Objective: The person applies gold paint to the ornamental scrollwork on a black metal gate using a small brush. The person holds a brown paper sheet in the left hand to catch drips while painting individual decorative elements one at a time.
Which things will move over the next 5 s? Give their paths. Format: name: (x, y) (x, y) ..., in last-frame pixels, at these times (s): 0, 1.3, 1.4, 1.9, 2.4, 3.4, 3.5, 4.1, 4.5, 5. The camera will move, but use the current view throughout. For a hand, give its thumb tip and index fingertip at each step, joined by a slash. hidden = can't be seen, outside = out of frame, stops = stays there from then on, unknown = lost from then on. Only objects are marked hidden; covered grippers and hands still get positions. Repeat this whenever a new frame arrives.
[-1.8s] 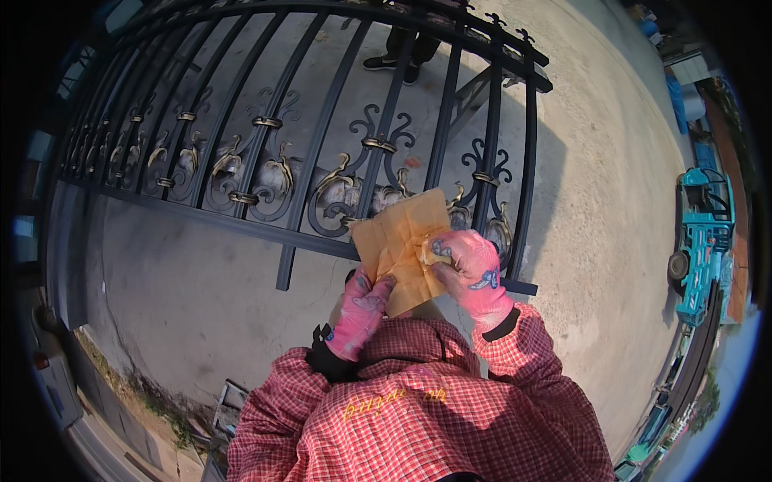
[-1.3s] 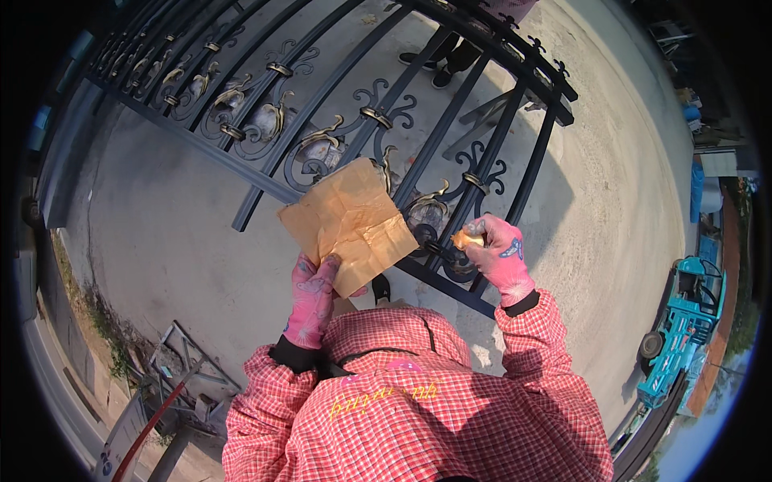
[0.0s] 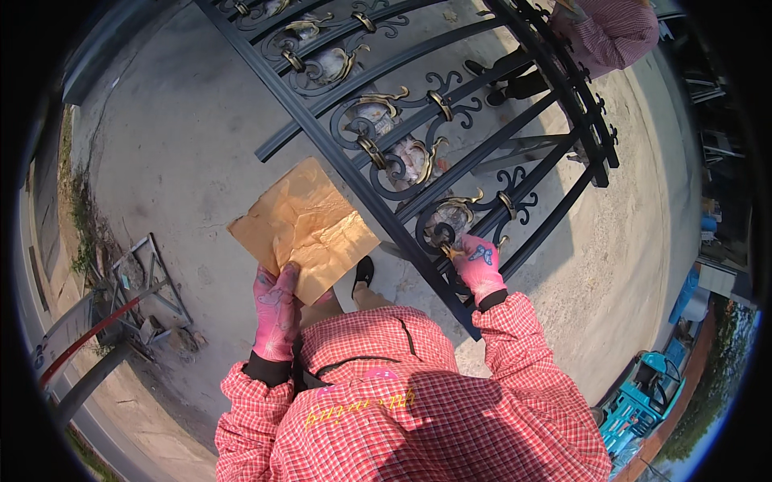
gold-smeared brown paper sheet: (304, 229) (339, 250) (344, 250) (363, 248) (385, 204) (344, 199) (344, 203) (342, 227) (334, 250) (353, 291)
small gold-stained paint sponge: (454, 251) (461, 263) (457, 262) (474, 270) (492, 268) (495, 238) (497, 237) (488, 251) (492, 245) (481, 254)
left hand: (292, 262)/(288, 240) (327, 285)/(316, 256) (331, 286)/(319, 258) (349, 283)/(335, 253) (359, 230)/(356, 204) (329, 229)/(320, 204) (329, 233)/(319, 207) (326, 261)/(314, 234) (325, 290)/(308, 262) (350, 327)/(332, 300)
right hand: (452, 251)/(455, 245) (462, 270)/(465, 264) (458, 269)/(461, 262) (478, 274)/(479, 262) (494, 280)/(503, 262) (502, 238)/(504, 229) (500, 240)/(502, 230) (487, 261)/(486, 256) (492, 254)/(491, 248) (483, 258)/(482, 256)

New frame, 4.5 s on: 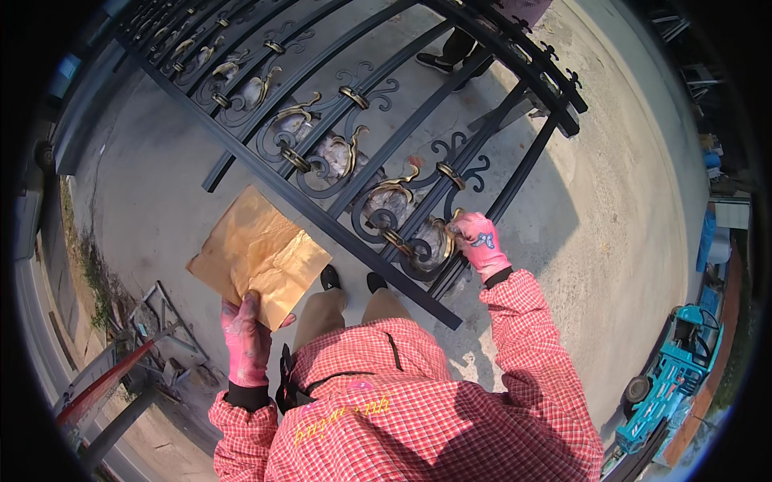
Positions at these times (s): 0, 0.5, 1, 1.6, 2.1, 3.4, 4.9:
gold-smeared brown paper sheet: (259, 255) (285, 293) (214, 277) (115, 238) (96, 164) (88, 77) (101, 45)
small gold-stained paint sponge: (454, 227) (442, 238) (351, 193) (132, 175) (95, 143) (116, 32) (148, 19)
left hand: (250, 292)/(242, 271) (283, 328)/(271, 305) (208, 311)/(207, 287) (108, 262)/(119, 249) (89, 179)/(97, 171) (81, 84)/(85, 83) (94, 49)/(97, 52)
right hand: (456, 236)/(452, 230) (447, 242)/(444, 240) (373, 185)/(351, 178) (126, 176)/(137, 157) (98, 146)/(93, 137) (115, 33)/(117, 29) (149, 18)/(149, 17)

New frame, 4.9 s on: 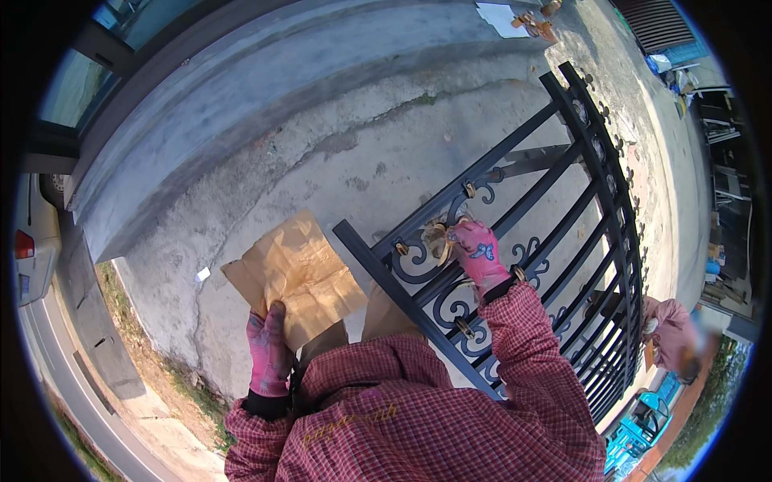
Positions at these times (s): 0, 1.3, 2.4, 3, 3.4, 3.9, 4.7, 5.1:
gold-smeared brown paper sheet: (296, 278) (315, 270) (332, 299) (370, 314) (407, 320) (372, 327) (366, 324) (371, 328)
small gold-stained paint sponge: (446, 240) (503, 225) (496, 259) (494, 260) (437, 319) (482, 296) (509, 298) (515, 303)
left hand: (276, 304)/(275, 286) (293, 293)/(290, 275) (310, 323)/(307, 304) (350, 336)/(346, 317) (390, 338)/(389, 320) (353, 343)/(353, 327) stops
right hand: (452, 244)/(447, 234) (503, 231)/(508, 216) (497, 265)/(495, 254) (501, 266)/(496, 254) (446, 324)/(445, 312) (477, 308)/(485, 294) (510, 304)/(512, 293) (516, 306)/(521, 295)

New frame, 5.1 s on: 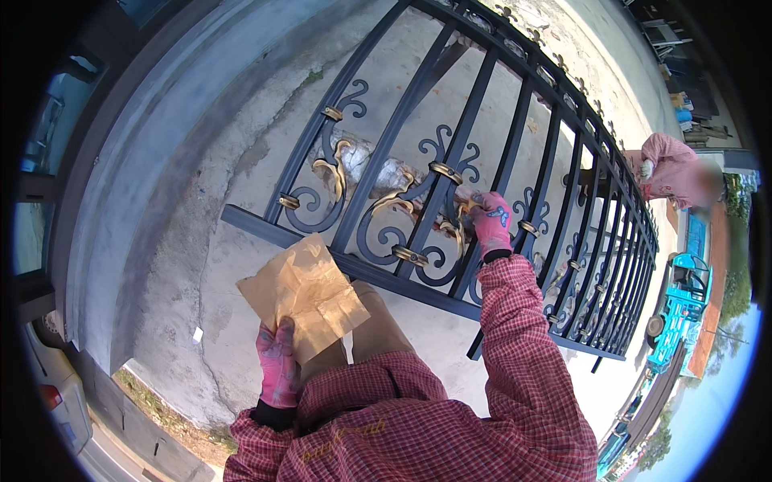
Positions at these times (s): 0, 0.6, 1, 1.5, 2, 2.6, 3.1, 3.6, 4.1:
gold-smeared brown paper sheet: (303, 296) (323, 307) (370, 325) (370, 342) (369, 336) (415, 322) (490, 320) (478, 334) (439, 350)
small gold-stained paint sponge: (467, 207) (460, 206) (449, 222) (447, 228) (456, 231) (496, 242) (542, 294) (515, 298) (487, 246)
left hand: (284, 318)/(283, 303) (309, 332)/(305, 317) (363, 351)/(351, 337) (364, 369)/(353, 354) (362, 363)/(355, 348) (407, 349)/(398, 333) (484, 342)/(475, 328) (472, 357)/(462, 344) (437, 373)/(427, 363)
right hand: (470, 209)/(469, 195) (469, 205)/(464, 195) (454, 233)/(445, 229) (457, 242)/(449, 237) (463, 235)/(456, 227) (506, 239)/(497, 223) (544, 300)/(546, 290) (520, 299)/(518, 290) (489, 251)/(488, 239)

